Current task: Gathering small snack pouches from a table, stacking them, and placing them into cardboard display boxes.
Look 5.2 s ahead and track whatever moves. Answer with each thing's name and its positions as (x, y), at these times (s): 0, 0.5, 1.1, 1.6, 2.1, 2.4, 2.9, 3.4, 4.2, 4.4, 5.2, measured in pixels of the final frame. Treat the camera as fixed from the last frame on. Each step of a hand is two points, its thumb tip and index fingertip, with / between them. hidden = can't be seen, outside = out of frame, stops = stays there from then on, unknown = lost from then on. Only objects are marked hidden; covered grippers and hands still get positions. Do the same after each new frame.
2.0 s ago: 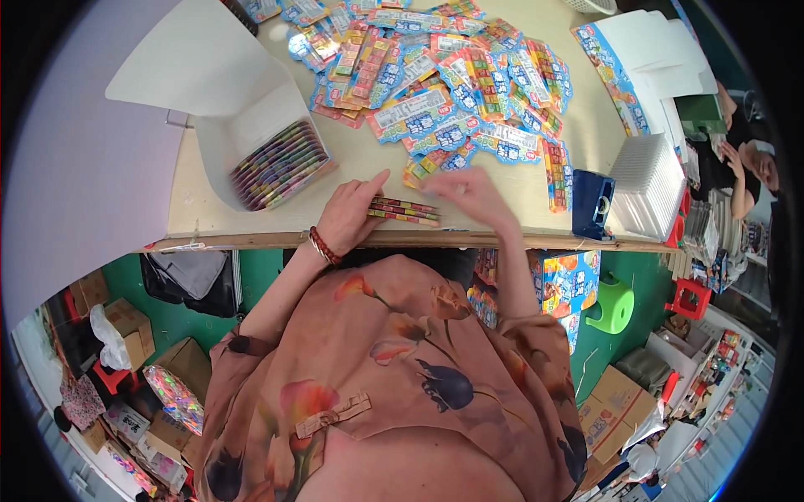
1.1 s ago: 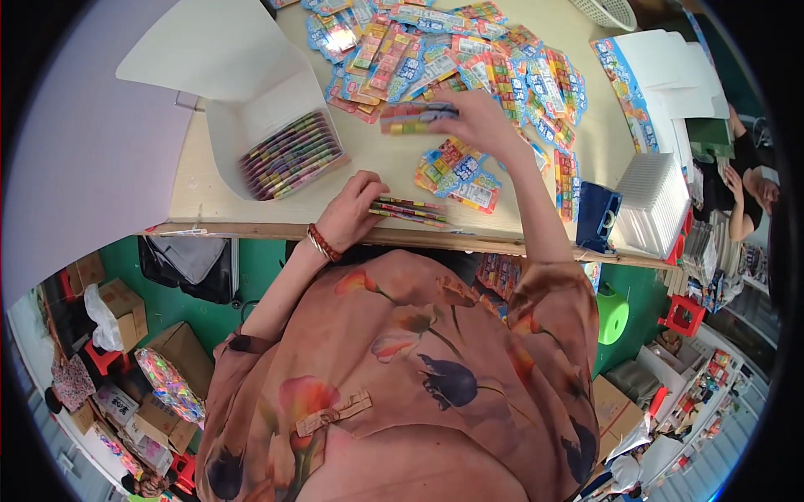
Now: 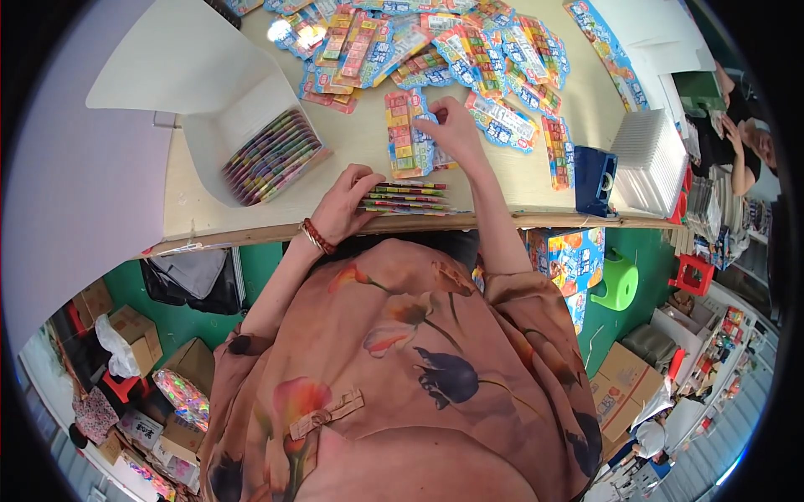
stack of colorful snack pouches: (404, 198) (399, 197) (398, 198) (414, 178) (415, 183) (414, 182) (414, 180) (415, 182) (415, 180) (413, 175) (413, 162)
colorful snack pouch: (407, 133) (395, 180) hidden hidden hidden hidden hidden hidden hidden hidden hidden
colorful snack pouch: (440, 151) (440, 151) (458, 128) (421, 153) hidden hidden hidden hidden hidden hidden hidden
colorful snack pouch: (502, 123) (502, 123) (502, 123) (502, 123) (421, 152) (419, 159) hidden hidden hidden hidden hidden
colorful snack pouch: (475, 60) (475, 60) (475, 60) (475, 60) (475, 60) (469, 55) (443, 105) (435, 104) (429, 103) (415, 138) hidden
left hand: (374, 212)/(382, 178) (379, 209)/(368, 158) (369, 213)/(379, 176) (391, 203)/(384, 137) (396, 198)/(390, 140) (392, 202)/(396, 150) (393, 202)/(399, 141) (392, 207)/(400, 139) (391, 207)/(395, 135) (393, 202)/(376, 120) (400, 196)/(358, 112)
right hand: (412, 125)/(434, 112) (403, 176)/(403, 170) (473, 129)/(467, 131) (461, 135)/(449, 126) (451, 155)/(449, 149) (476, 75)/(489, 67) (468, 98)/(485, 95) (463, 114)/(479, 93) (464, 116)/(452, 103) (448, 141)/(444, 144) (468, 150)/(463, 120)

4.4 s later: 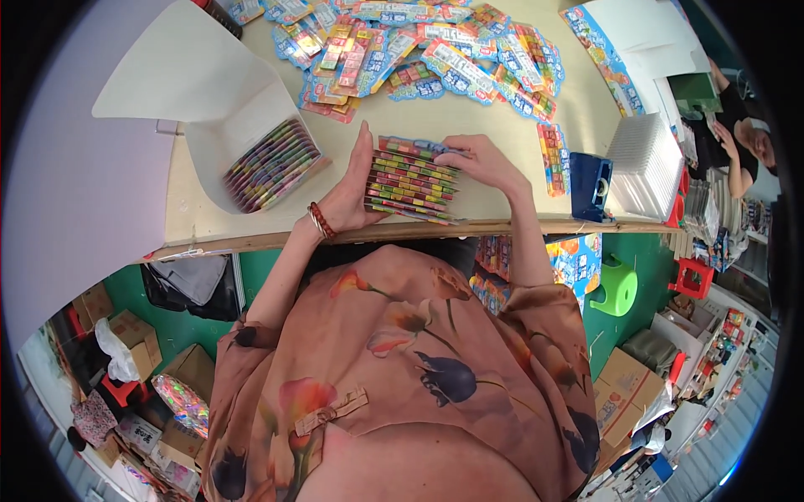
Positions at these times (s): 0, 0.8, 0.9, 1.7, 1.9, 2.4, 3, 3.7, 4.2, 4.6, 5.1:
stack of colorful snack pouches: (411, 183) (411, 171) (408, 172) (412, 168) (414, 166) (415, 167) (420, 169) (225, 113) (246, 111) (258, 104) (251, 109)
left hand: (391, 210)/(374, 129) (398, 204)/(357, 121) (394, 202)/(357, 121) (392, 201)/(363, 115) (396, 203)/(363, 117) (399, 197)/(376, 128) (402, 200)/(389, 120) (229, 151)/(185, 106) (252, 149)/(215, 87) (247, 128)/(218, 100) (240, 147)/(223, 142)
right hand: (445, 150)/(441, 153) (464, 159)/(460, 129) (469, 160)/(456, 134) (458, 164)/(457, 140) (461, 159)/(460, 139) (460, 174)/(469, 135) (445, 199)/(462, 142) (272, 121)/(241, 63) (275, 118)/(240, 100) (270, 125)/(242, 112) (271, 123)/(274, 123)

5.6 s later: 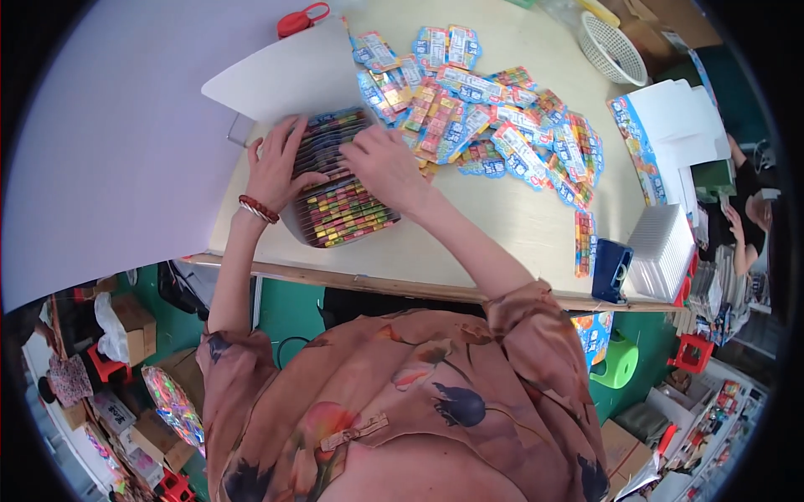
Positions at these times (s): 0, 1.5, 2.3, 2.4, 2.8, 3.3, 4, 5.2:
cardboard display box with lid: (339, 178) (356, 216) (351, 207) (349, 208) (355, 206) (344, 209) stops
stack of colorful snack pouches: (329, 146) (363, 189) (362, 182) (360, 181) (365, 177) (366, 192) (366, 188) (363, 177)
left hand: (322, 176)/(307, 125) (312, 218)/(300, 202) (323, 231)/(311, 196) (327, 231)/(311, 196) (331, 234)/(314, 203) (295, 225)/(285, 203) (302, 222)/(302, 205) (305, 226)/(295, 199)
right hand: (351, 176)/(348, 163) (337, 164)/(332, 160) (342, 157)/(339, 153) (341, 151)/(346, 148) (326, 178)/(318, 170) (316, 190)/(314, 187) (310, 205)/(309, 202) (321, 151)/(321, 141)

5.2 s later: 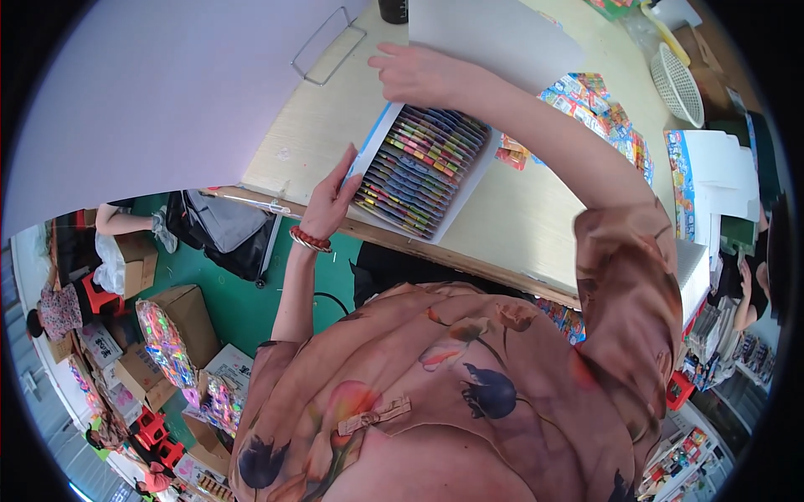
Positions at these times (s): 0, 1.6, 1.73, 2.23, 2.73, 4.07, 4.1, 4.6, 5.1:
cardboard display box with lid: (421, 167) (432, 147) (431, 148) (432, 158) (440, 155) (433, 163) (433, 163) (428, 157) (426, 154)
stack of colorful snack pouches: (435, 137) (435, 116) (435, 117) hidden hidden hidden hidden hidden hidden
left hand: (359, 176)/(350, 145) (383, 95)/(365, 63) (391, 81)/(387, 63) (374, 120)/(389, 102) (393, 216)/(393, 156) (398, 231)/(412, 209) (400, 230)/(416, 210) (396, 220)/(411, 213) (390, 218)/(410, 208)
right hand: (397, 99)/(400, 89) (477, 90)/(477, 93) (475, 89)/(476, 92) (501, 138)/(483, 121) (477, 221)/(485, 174) (461, 235)/(466, 228) (461, 235)/(466, 229) (457, 235)/(458, 230) (642, 307)/(636, 310)

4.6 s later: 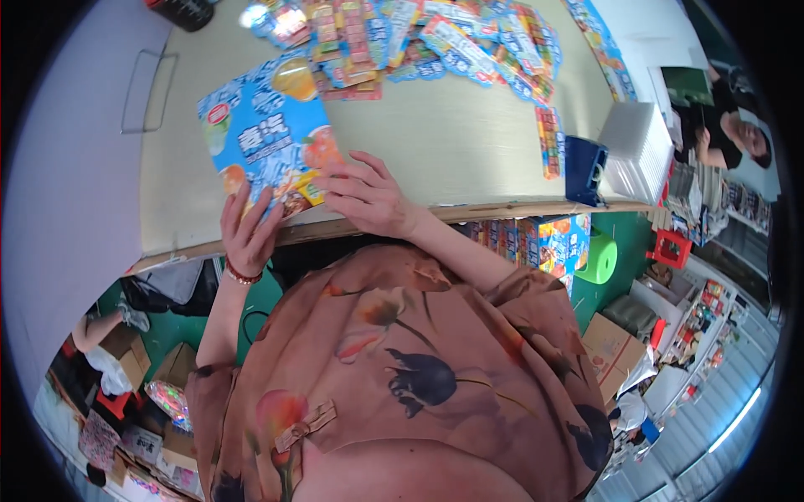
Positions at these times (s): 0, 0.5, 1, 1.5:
cardboard display box with lid: (269, 141) (270, 137) (270, 133) (295, 134)
left hand: (274, 216)/(281, 204) (269, 216)/(276, 201) (267, 213)/(272, 200) (327, 202)/(326, 187)
right hand: (336, 202)/(330, 199) (601, 186)/(596, 191) (597, 217)/(594, 217) (458, 185)/(452, 189)

